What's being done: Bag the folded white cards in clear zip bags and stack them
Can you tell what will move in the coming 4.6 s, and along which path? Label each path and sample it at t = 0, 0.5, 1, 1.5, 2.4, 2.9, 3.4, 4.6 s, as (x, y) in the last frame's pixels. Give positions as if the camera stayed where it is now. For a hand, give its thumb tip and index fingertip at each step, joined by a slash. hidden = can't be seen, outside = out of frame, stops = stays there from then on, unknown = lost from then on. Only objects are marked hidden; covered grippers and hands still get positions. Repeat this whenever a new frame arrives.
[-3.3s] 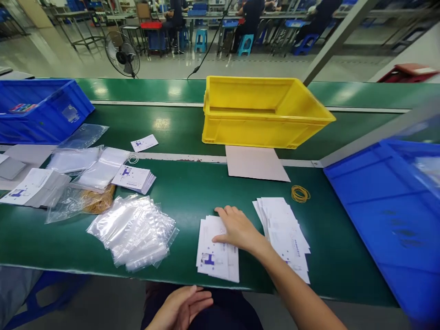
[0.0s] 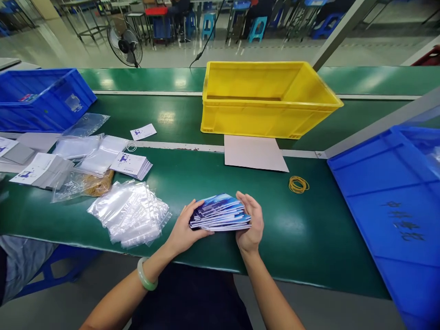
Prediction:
stack of folded white cards: (220, 214) (211, 201) (210, 214) (237, 218) (251, 205) stops
stack of white and blue folded cards: (131, 165) (131, 165) (131, 165) (131, 165) (125, 168) (139, 154) (164, 248) (152, 236)
left hand: (211, 232)/(205, 203) (208, 206)/(195, 189) (195, 207)/(192, 191) (203, 227)/(206, 207) unknown
right hand: (254, 214)/(245, 195) (236, 204)/(234, 187) (230, 218)/(234, 193) (231, 191)/(240, 206) (129, 179)/(130, 158) (148, 170)/(141, 139) (180, 258)/(146, 230) (176, 256)/(164, 253)

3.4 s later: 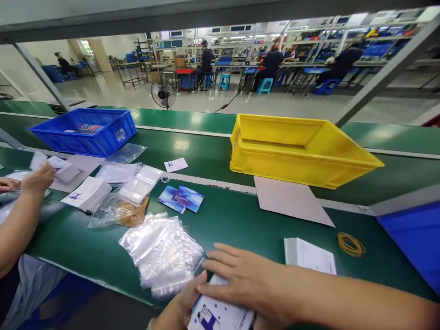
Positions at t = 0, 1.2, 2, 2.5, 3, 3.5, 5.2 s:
stack of white and blue folded cards: (220, 310) (209, 291) (215, 301) (209, 293) (202, 289) (212, 295) (198, 294)
right hand: (242, 329)/(198, 280) (241, 328)/(222, 318) (244, 281)/(250, 296) (245, 311)/(231, 301) (263, 263)/(257, 252) (244, 286)/(252, 305) outside

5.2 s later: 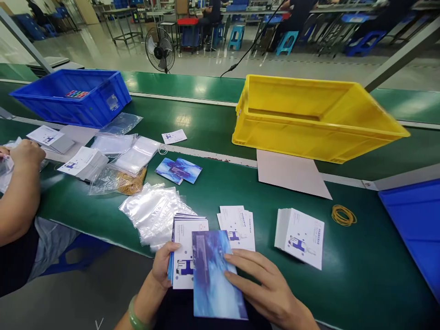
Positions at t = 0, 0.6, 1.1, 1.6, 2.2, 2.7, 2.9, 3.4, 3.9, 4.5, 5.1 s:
stack of white and blue folded cards: (188, 251) (196, 254) (193, 249) (195, 248) (197, 247) (196, 244) (198, 245) (197, 245) (194, 241) (200, 243) (202, 254)
left hand: (179, 245)/(198, 242) (194, 254)/(202, 244) (183, 245)/(201, 245) unknown
right hand: (244, 285)/(226, 279) (226, 247)/(223, 252) (247, 240)/(247, 249) (256, 285)/(238, 279) (254, 235)/(250, 243) (262, 276)/(243, 272) (256, 234)/(251, 223) (257, 232)/(251, 233) (268, 266)/(251, 262) (254, 240)/(247, 240) (237, 282)/(223, 276)

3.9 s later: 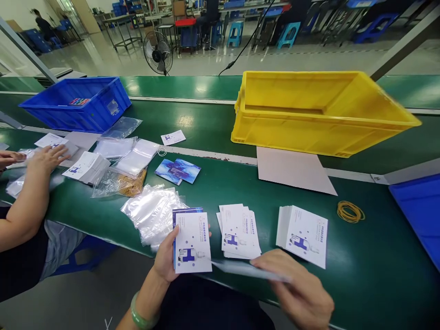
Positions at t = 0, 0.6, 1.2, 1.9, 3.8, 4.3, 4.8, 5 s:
stack of white and blue folded cards: (191, 241) (197, 243) (199, 253) (192, 240) (235, 227) stops
few blue-backed folded cards: (178, 171) (178, 171) (178, 171) (178, 171) (175, 174) (178, 174) (175, 173) (203, 222)
left hand: (183, 226)/(199, 225) (190, 228)/(206, 230) (192, 226)/(203, 231) (186, 222)/(187, 222) (162, 183)/(180, 166) (168, 188)/(181, 167) (169, 167)/(190, 167) (195, 214)/(216, 208)
right hand: (263, 264)/(246, 261) (251, 238)/(245, 239) (233, 280)/(219, 275) (244, 227)/(241, 217) (254, 229)/(249, 224) unknown

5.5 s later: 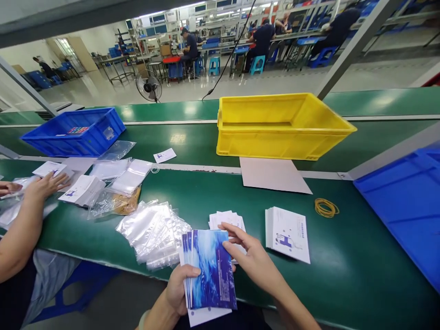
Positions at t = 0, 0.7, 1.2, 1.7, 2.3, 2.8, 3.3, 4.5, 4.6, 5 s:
few blue-backed folded cards: (208, 270) (189, 248) (186, 256) (179, 248) (172, 241) (173, 251) (173, 245) (181, 244) (180, 239) (184, 249)
left hand: (202, 270)/(219, 260) (183, 250)/(201, 234) (188, 258)/(194, 254) (177, 249)/(196, 241) (173, 246)/(183, 224) (172, 253)/(180, 230) (181, 250)/(187, 229) unknown
right hand: (223, 240)/(218, 225) (261, 224)/(256, 217) (214, 234)/(211, 237) (240, 218)/(243, 226) (236, 251)/(237, 253) (256, 232)/(246, 219) (223, 259)/(218, 240) (216, 292)/(204, 286) (230, 292)/(214, 284) (224, 217)/(220, 214)

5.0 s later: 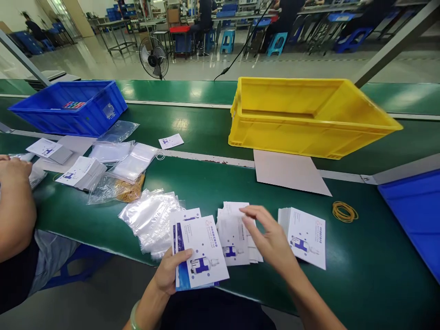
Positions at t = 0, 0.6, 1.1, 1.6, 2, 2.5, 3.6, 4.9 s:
stack of white and blue folded cards: (237, 234) (237, 234) (237, 234) (237, 234) (237, 234) (239, 247) outside (250, 310)
few blue-backed folded cards: (197, 250) (196, 245) (193, 247) (189, 246) (186, 236) (237, 250) hidden hidden
left hand: (192, 250)/(198, 236) (192, 239)/(197, 234) (194, 241)/(203, 237) (182, 229)/(199, 222) (182, 226)/(199, 223) (235, 275)/(241, 259) (233, 320)/(223, 278) (229, 303)/(235, 291)
right hand: (240, 215)/(234, 211) (237, 244)/(234, 226) (244, 247)/(235, 249) (249, 228)/(248, 216) (245, 282)/(226, 277) (245, 234)/(240, 222) (246, 287)/(241, 268) (265, 305)/(259, 279)

